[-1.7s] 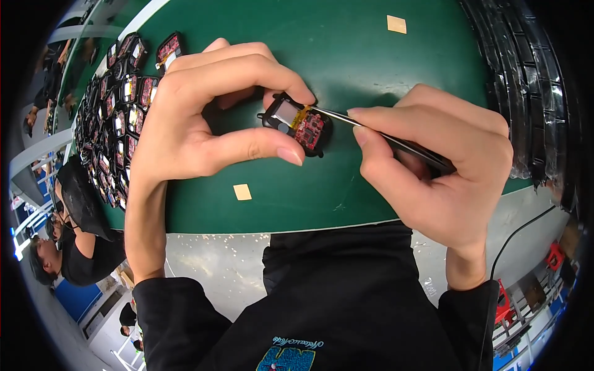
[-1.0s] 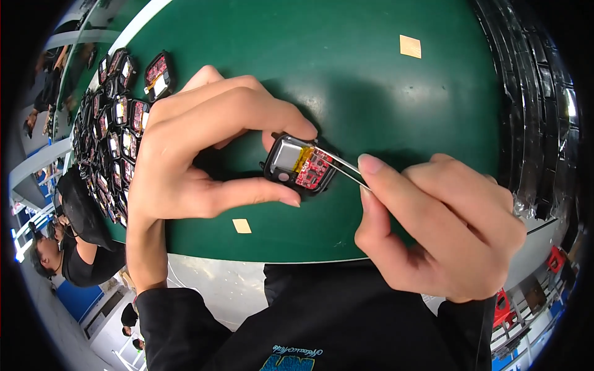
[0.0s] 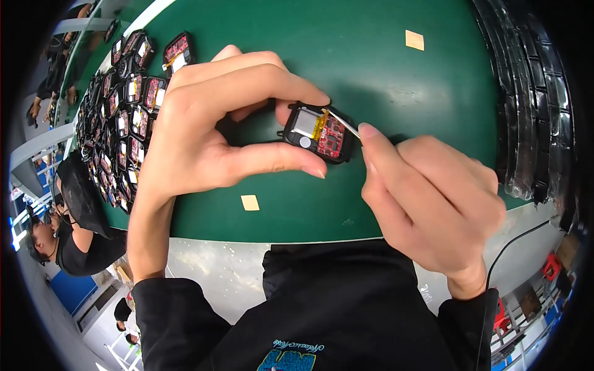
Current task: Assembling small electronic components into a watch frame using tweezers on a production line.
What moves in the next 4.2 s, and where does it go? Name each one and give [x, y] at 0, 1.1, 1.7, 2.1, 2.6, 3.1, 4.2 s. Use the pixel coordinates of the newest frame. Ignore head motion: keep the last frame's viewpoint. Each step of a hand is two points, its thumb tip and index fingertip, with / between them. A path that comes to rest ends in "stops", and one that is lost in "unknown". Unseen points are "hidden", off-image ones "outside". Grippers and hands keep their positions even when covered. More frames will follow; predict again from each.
metal tweezers: [353, 132] [404, 124] [400, 108] [403, 104] [399, 109] [428, 96] [422, 115]
black watch case with red circuit board: [318, 133] [245, 50] hidden hidden hidden hidden hidden
black watch case with red circuit board: hidden hidden hidden hidden outside [330, 58] [348, 123]
left hand: [304, 189]/[312, 97] [257, 81]/[244, 28] unknown
right hand: [385, 159]/[370, 134] [396, 123]/[397, 95] [391, 105]/[393, 84] [395, 105]/[397, 83] [388, 106]/[388, 85] [423, 103]/[424, 83] [429, 130]/[425, 97]

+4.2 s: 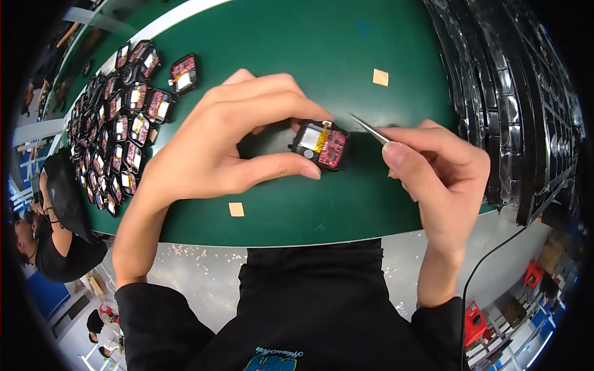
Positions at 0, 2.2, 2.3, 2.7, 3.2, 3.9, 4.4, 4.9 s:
metal tweezers: [382, 138] [367, 169] [367, 169] [367, 169] [364, 168] [366, 170] stops
black watch case with red circuit board: [321, 145] [306, 154] [306, 154] [306, 155] [301, 155] [305, 157] [300, 157] [299, 158]
left hand: [298, 176]/[316, 121] [297, 198]/[302, 129] [296, 199]/[302, 131] [293, 194]/[302, 133] [288, 194]/[299, 131] [292, 196]/[300, 132] [291, 202]/[296, 134] [286, 200]/[296, 134]
right hand: [388, 150]/[385, 124] [367, 171]/[355, 152] [366, 171]/[354, 152] [366, 171]/[354, 151] [366, 170]/[354, 152] [364, 170]/[352, 155] stops

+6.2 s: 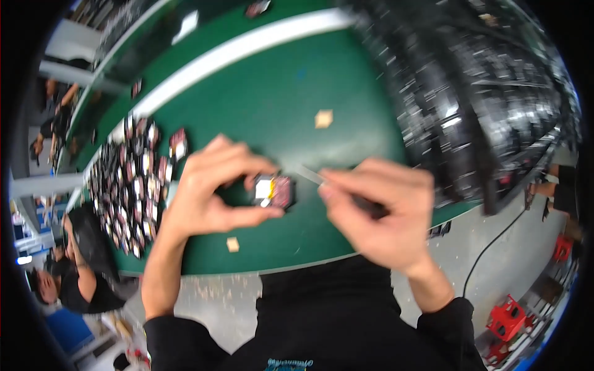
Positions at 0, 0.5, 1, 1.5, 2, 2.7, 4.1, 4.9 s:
metal tweezers: [339, 188] [327, 187] [318, 183] [318, 188] [323, 188] [331, 186] [325, 187] [309, 181]
black watch case with red circuit board: [273, 191] [417, 9] [500, 26] stops
black watch case with red circuit board: hidden [485, 4] [485, 4] outside [441, 5] stops
black watch case with red circuit board: [257, 8] [257, 8] [257, 8] [257, 8] [257, 8] [303, 9] [268, 190] [272, 185]
left hand: [272, 211]/[271, 168] [429, 41]/outside outside outside outside [289, 37]/[304, 13] [273, 225]/[275, 166] [270, 222]/[264, 165]
right hand: [332, 187]/[328, 173] [317, 190]/[313, 172] [310, 188]/[307, 171] [311, 194]/[307, 178] [317, 191]/[314, 175] [322, 188]/[320, 172] [324, 188]/[312, 178] [323, 186]/[306, 173]

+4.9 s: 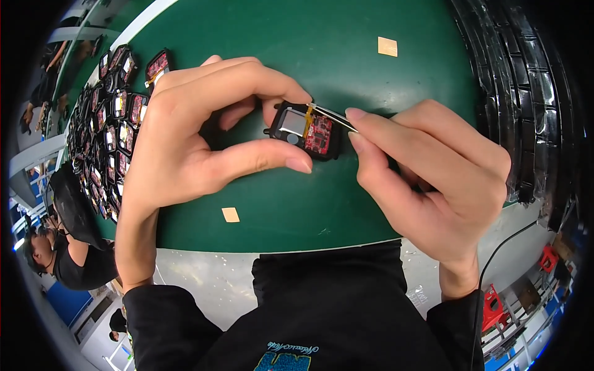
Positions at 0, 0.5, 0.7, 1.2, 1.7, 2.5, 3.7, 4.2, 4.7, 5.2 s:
metal tweezers: [357, 131] [380, 149] [376, 150] [377, 151] [376, 152] [375, 162] [386, 144] [365, 128] [374, 132] [382, 123]
black watch case with red circuit board: [306, 130] [299, 140] [298, 141] [299, 143] [298, 145] [291, 142] outside hidden hidden hidden
left hand: [289, 184]/[287, 99] [280, 206]/[291, 103] [284, 207]/[291, 107] [290, 206]/[294, 116] [287, 206]/[292, 114] [289, 202]/[286, 116] [307, 3]/outside unknown
right hand: [373, 140]/[359, 118] [378, 151]/[364, 132] [376, 152]/[361, 135] [375, 153]/[362, 134] [375, 151]/[360, 138] [373, 151]/[356, 140] [374, 145]/[375, 119] [355, 130]/[354, 106] [363, 136]/[363, 111] [371, 124]/[369, 101]

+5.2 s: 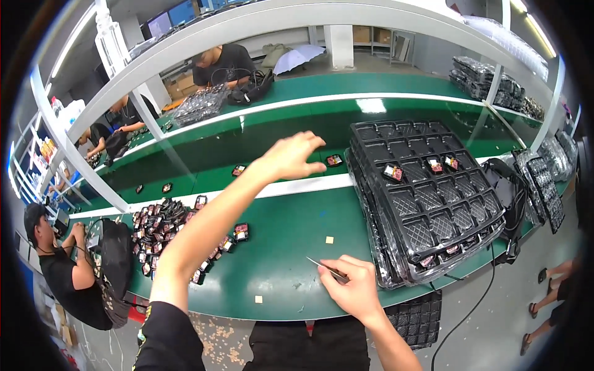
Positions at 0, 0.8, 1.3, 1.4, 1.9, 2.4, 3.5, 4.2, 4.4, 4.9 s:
metal tweezers: [328, 268] [330, 273] [332, 270] [333, 270] [333, 276] [332, 276] [321, 271] [330, 280] stops
black watch case with red circuit board: [334, 160] [297, 229] [296, 243] [295, 245] [303, 262] [304, 262] [303, 265] [299, 271] stops
left hand: [321, 167]/[321, 145] [306, 249]/[295, 223] [292, 264]/[300, 237] [294, 265]/[298, 240] [293, 287]/[305, 258] [294, 287]/[304, 254] [292, 287]/[303, 257] [286, 291]/[299, 262] stops
right hand: [323, 268]/[323, 260] [324, 273]/[326, 264] [327, 270]/[329, 261] [330, 270]/[330, 260] [332, 277]/[329, 269] [332, 277]/[326, 267] [329, 276]/[322, 266] [330, 281]/[323, 272] stops

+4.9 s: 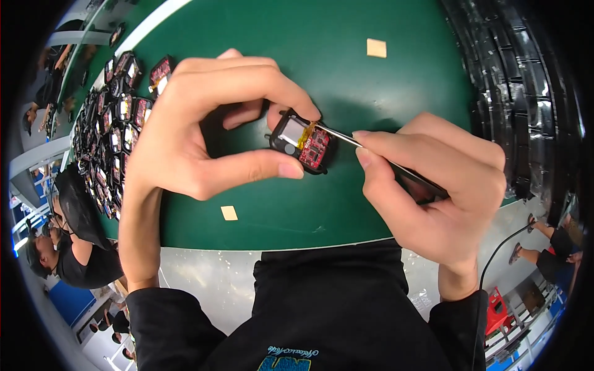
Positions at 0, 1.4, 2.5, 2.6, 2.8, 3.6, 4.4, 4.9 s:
metal tweezers: [379, 156] [371, 131] [391, 135] [392, 136] [388, 149] [375, 145] [376, 147] [371, 154]
black watch case with red circuit board: outside outside [269, 85] [270, 85] [295, 132] [300, 134] [298, 136] [295, 145]
right hand: [378, 153]/[366, 135] [361, 131]/[358, 110] [379, 132]/[379, 114] [380, 132]/[381, 112] [385, 142]/[381, 124] [373, 145]/[361, 123] [373, 149]/[360, 126] [371, 155]/[355, 135]

